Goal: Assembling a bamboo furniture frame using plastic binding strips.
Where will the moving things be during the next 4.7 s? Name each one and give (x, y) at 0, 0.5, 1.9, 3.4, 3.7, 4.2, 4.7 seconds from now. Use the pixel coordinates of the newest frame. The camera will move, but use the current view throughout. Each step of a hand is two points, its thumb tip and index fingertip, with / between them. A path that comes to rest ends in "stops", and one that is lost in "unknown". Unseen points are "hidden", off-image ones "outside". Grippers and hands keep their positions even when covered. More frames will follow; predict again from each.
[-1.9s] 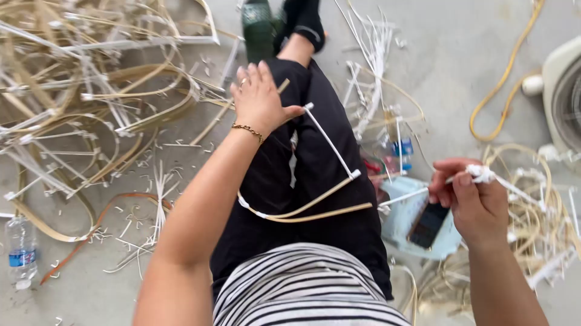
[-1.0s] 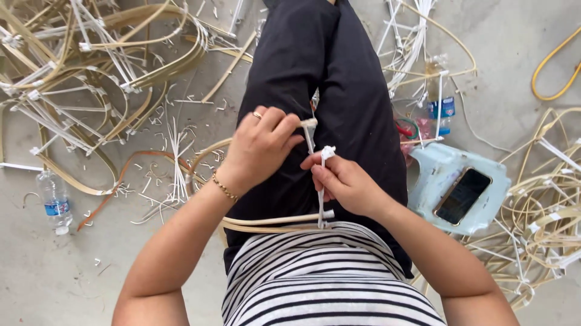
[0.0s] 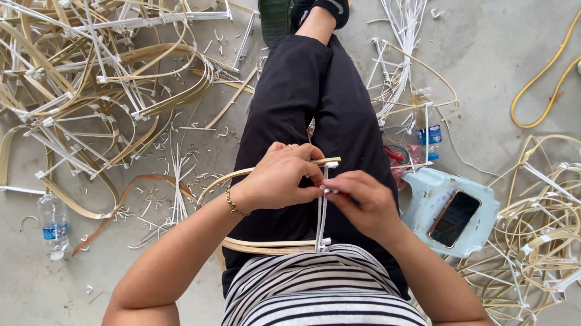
curved bamboo frame with white crossbar: (254, 205) (257, 202) (259, 205) (267, 201) stops
white plastic binding strip: (321, 213) (323, 200) (327, 214) (322, 212) (322, 213) (322, 208) (325, 208)
left hand: (320, 195)/(317, 189) (318, 189)/(314, 185) (319, 191)/(338, 168) (324, 184)/(323, 182) (325, 184)/(320, 182) (320, 184)/(322, 184) (323, 188)/(328, 186)
right hand: (328, 196)/(328, 182) (378, 181)/(367, 187) (332, 224)/(325, 214) (317, 195)/(313, 193) (316, 195)/(315, 189) (330, 203)/(327, 185) (330, 183)/(331, 177)

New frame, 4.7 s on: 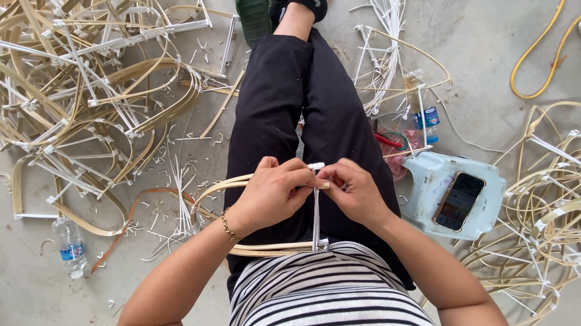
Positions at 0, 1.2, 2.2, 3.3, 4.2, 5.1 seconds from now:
curved bamboo frame with white crossbar: (254, 212) (252, 215) (247, 221) (243, 220) (245, 217) (247, 216)
white plastic binding strip: (316, 210) (317, 203) (307, 207) (306, 206) (308, 203) (309, 200)
left hand: (311, 192)/(315, 189) (312, 189)/(315, 181) (301, 194)/(304, 189) (298, 177)/(297, 175) (304, 180)/(300, 177) (301, 177)/(298, 168)
right hand: (320, 184)/(320, 178) (297, 163)/(303, 160) (301, 163)/(294, 160) (336, 187)/(335, 185) (340, 178)/(335, 182) (307, 152)/(309, 150)

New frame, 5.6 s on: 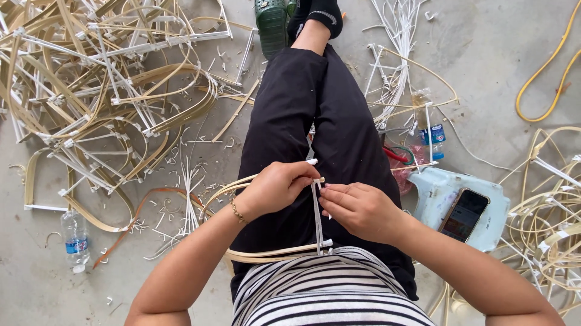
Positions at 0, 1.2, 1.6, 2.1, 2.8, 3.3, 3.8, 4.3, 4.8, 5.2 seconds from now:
curved bamboo frame with white crossbar: (260, 215) (266, 219) (262, 218) (260, 219) (260, 217) (262, 216) (262, 214) (268, 221) (279, 230) (272, 221)
white plastic binding strip: (317, 212) (329, 228) (323, 226) (322, 220) (321, 218) (323, 218) (321, 218) (331, 235) (345, 234) (334, 230)
left hand: (310, 180)/(316, 176) (328, 221)/(323, 219) (326, 215)/(323, 209) (319, 196)/(323, 192) (323, 199)/(317, 191) (322, 200)/(319, 195) (312, 190)/(320, 180) (325, 230)/(339, 221) (342, 252)/(359, 238) (331, 220)/(344, 216)
right hand: (327, 213)/(323, 201) (338, 200)/(326, 201) (329, 198)/(329, 194) (337, 197)/(334, 188) (335, 196)/(323, 184) (333, 186)/(327, 180) (324, 195)/(317, 186) (330, 207)/(334, 216) (349, 233)/(350, 239) (344, 202)/(343, 198)

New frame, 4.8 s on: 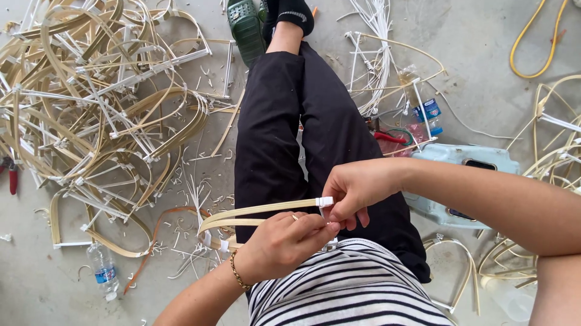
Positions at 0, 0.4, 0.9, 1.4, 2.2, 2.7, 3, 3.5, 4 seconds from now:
curved bamboo frame with white crossbar: (258, 231) (254, 222) (261, 217) (264, 219) (258, 204) (255, 191) (257, 190) (250, 203) (245, 217)
white plastic binding strip: (327, 225) (319, 221) (324, 223) (323, 227) (295, 194) (286, 183) (289, 183) (283, 188) (270, 197)
green-handled scissors: (392, 136) (392, 136) (392, 136) (392, 136) (392, 136) (375, 133) (377, 136) (403, 104) (310, 172)
left hand: (324, 243)/(337, 227) (313, 213)/(324, 206) (325, 212)/(325, 201) (324, 215)/(321, 210) (276, 159)/(285, 142) (269, 153)/(271, 142) (266, 154)/(270, 142) (261, 155)/(264, 144) (243, 163)/(240, 155)
right hand: (331, 223)/(335, 228) (328, 191)/(328, 188) (324, 189)/(331, 204) (321, 197)/(326, 212) (381, 156)/(383, 144) (380, 146)/(382, 139) (388, 143)/(389, 141) (399, 114)/(419, 106) (327, 185)/(325, 164)

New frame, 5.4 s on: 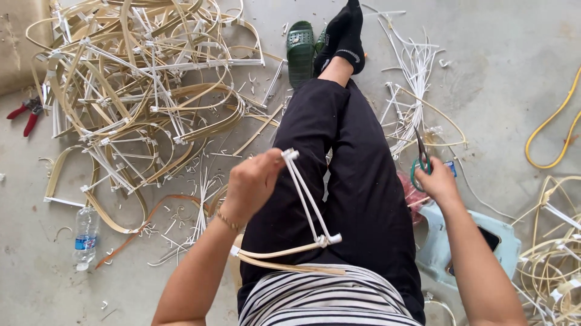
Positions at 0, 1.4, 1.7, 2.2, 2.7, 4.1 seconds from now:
curved bamboo frame with white crossbar: (272, 226) (265, 236) (270, 234) (268, 235) (268, 237) (272, 237)
white plastic binding strip: (303, 201) (331, 229) (323, 236) (326, 221) (322, 235) (325, 243)
green-handled scissors: (422, 161) hidden hidden hidden hidden (414, 190)
left hand: (282, 161)/(278, 157) (314, 217)/(315, 197) (325, 218)/(328, 206) (321, 218)/(316, 210) (325, 221)/(315, 214) (327, 218)/(331, 213)
right hand: (411, 170)/(421, 169) (327, 232)/(323, 248) (323, 237)/(312, 229) (366, 206)/(365, 206) (332, 232)/(321, 220) (321, 233)/(316, 225)

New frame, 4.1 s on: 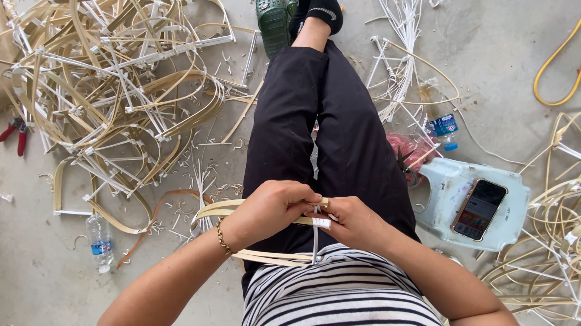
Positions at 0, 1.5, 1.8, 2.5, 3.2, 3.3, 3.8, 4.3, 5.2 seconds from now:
curved bamboo frame with white crossbar: (258, 233) (254, 235) (258, 233) (255, 234) (257, 237) (257, 237) (255, 235) (254, 235) (244, 240)
white plastic binding strip: (316, 231) (312, 228) (312, 225) (312, 220) (315, 215) (315, 216) (310, 214) (309, 223) (290, 220)
left hand: (313, 206)/(317, 200) (307, 210)/(307, 204) (308, 197)/(307, 191) (302, 202)/(303, 198) (310, 205)/(313, 202) (310, 206)/(312, 203) (304, 200)/(309, 197) (304, 193)/(309, 189) (280, 184)/(270, 182)
right hand: (312, 220)/(307, 212) (303, 210)/(292, 205) (311, 210)/(309, 201) (350, 201)/(351, 210) (310, 167)/(308, 180) (305, 168)/(305, 171) (295, 163)/(299, 158) (328, 211)/(323, 203) (368, 294)/(355, 276)

